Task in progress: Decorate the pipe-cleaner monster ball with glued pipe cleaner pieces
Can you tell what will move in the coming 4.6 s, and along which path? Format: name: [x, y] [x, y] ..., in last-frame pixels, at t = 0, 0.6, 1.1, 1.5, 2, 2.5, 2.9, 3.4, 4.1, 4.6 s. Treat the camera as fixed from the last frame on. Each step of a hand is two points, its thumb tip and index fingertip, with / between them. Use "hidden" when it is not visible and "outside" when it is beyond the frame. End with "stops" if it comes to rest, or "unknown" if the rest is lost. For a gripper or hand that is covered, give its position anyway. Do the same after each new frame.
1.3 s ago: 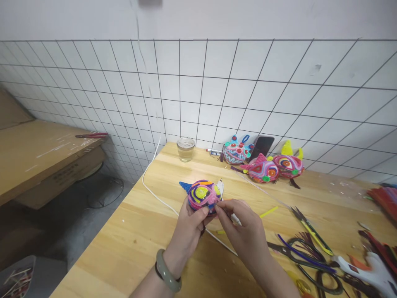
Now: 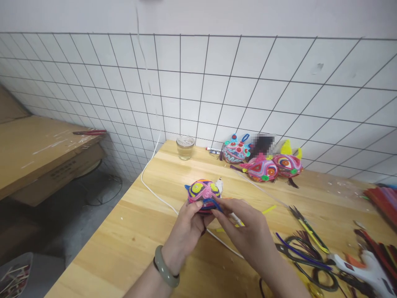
multicolored pipe-cleaner monster ball with yellow eyes and blue horns: [204, 196] [204, 197] [206, 198] [209, 199] [209, 199] [209, 200] [210, 200] [210, 201] stops
left hand: [204, 200]/[211, 193] [202, 200]/[211, 193] [201, 200]/[211, 193] [205, 202]/[215, 197] [207, 204]/[214, 198] [207, 203]/[214, 196] [209, 205]/[216, 198] [207, 203]/[216, 197] [206, 201]/[214, 197] [207, 203]/[217, 199]
right hand: [218, 210]/[214, 201] [221, 213]/[210, 204] [220, 219]/[211, 206] [225, 221]/[215, 209] [225, 224]/[216, 208] [226, 223]/[214, 207] [224, 221]/[214, 211] [225, 217]/[211, 206] [219, 210]/[209, 202] [222, 208]/[210, 204]

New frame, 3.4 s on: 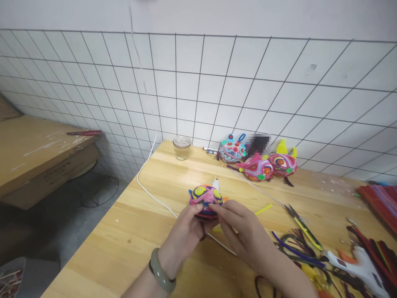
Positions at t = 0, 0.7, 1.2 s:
right hand: [221, 218]/[207, 207] [215, 211]/[204, 202] [217, 209]/[206, 205]

